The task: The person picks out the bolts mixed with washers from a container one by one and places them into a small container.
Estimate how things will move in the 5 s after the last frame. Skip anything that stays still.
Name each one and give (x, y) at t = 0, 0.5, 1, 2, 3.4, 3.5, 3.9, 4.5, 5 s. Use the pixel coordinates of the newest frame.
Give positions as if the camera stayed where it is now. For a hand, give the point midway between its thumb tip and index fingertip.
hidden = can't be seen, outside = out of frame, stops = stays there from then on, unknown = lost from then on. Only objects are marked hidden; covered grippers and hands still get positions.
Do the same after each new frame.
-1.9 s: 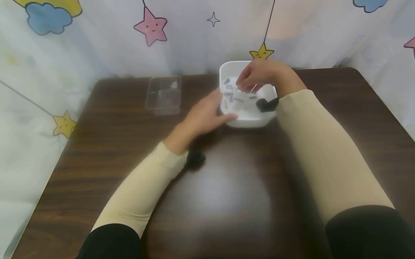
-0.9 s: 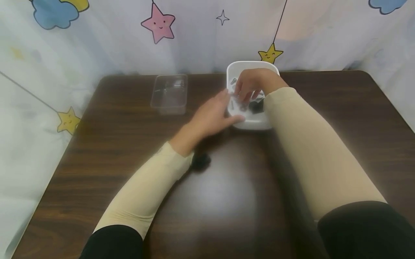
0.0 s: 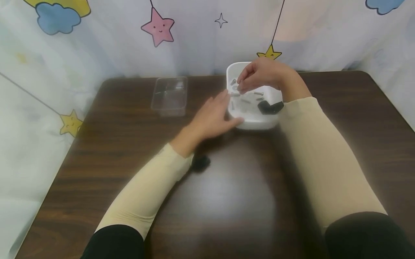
small silver bolt: (239, 89) (238, 84) (233, 83) (203, 78) hidden hidden hidden hidden hidden
left hand: (240, 103) (239, 103) (238, 103) (163, 90) (162, 98) (163, 98) unknown
right hand: (241, 86) (241, 83) (236, 83) (202, 79) (176, 105) (177, 105) (178, 107) (178, 107) (178, 100)

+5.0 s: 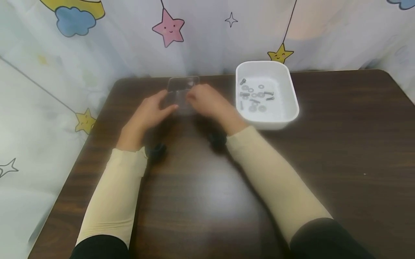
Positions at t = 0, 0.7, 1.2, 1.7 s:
right hand: (187, 100) (218, 82) (252, 77) (259, 81)

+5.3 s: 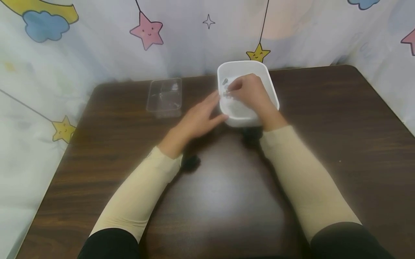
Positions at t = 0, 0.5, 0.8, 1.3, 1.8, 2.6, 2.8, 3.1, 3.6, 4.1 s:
small silver bolt: (226, 94) (225, 79) (213, 76) (180, 86) (165, 97) (164, 105) (164, 105) (163, 105) (163, 105) hidden
left hand: (227, 102) (197, 93) (166, 92) (153, 97) (155, 99) unknown
right hand: (231, 89) (228, 76) (215, 75) (184, 83) (166, 98) (166, 105) (167, 105) (167, 106) (168, 105) (177, 95)

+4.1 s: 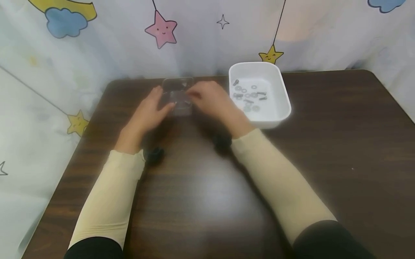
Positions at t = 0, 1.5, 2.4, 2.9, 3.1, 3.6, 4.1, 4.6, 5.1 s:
left hand: (169, 95) (238, 103) unknown
right hand: (189, 94) (248, 96) (250, 106) (249, 107) (249, 105) (248, 104) (249, 109) (249, 108) (246, 104)

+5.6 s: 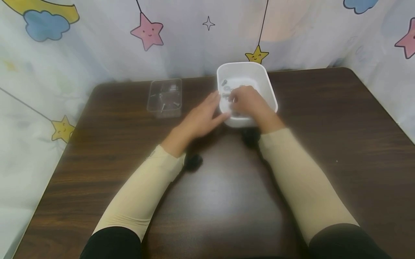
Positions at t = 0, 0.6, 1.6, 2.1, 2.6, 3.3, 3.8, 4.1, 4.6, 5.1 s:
longer silver bolt: (233, 100) (228, 93) (217, 80) (198, 82) (184, 86) (173, 94) (168, 98) (165, 100) (163, 103) (163, 103)
left hand: (227, 101) (226, 101) (185, 96) (165, 96) (157, 99) (155, 97) stops
right hand: (232, 102) (231, 92) (217, 81) (200, 80) (184, 87) (175, 95) (170, 100) (168, 103) (167, 106) (167, 107)

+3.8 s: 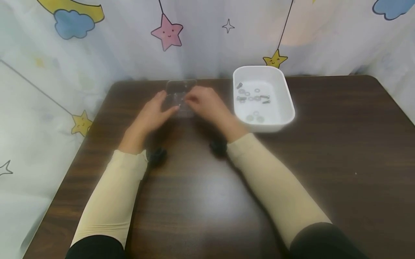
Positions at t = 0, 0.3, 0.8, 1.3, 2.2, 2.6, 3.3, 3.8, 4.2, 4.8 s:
right hand: (186, 101) (184, 103) (182, 106) (182, 107) (182, 106) (183, 106) (185, 99) (216, 74) (259, 68) (273, 79)

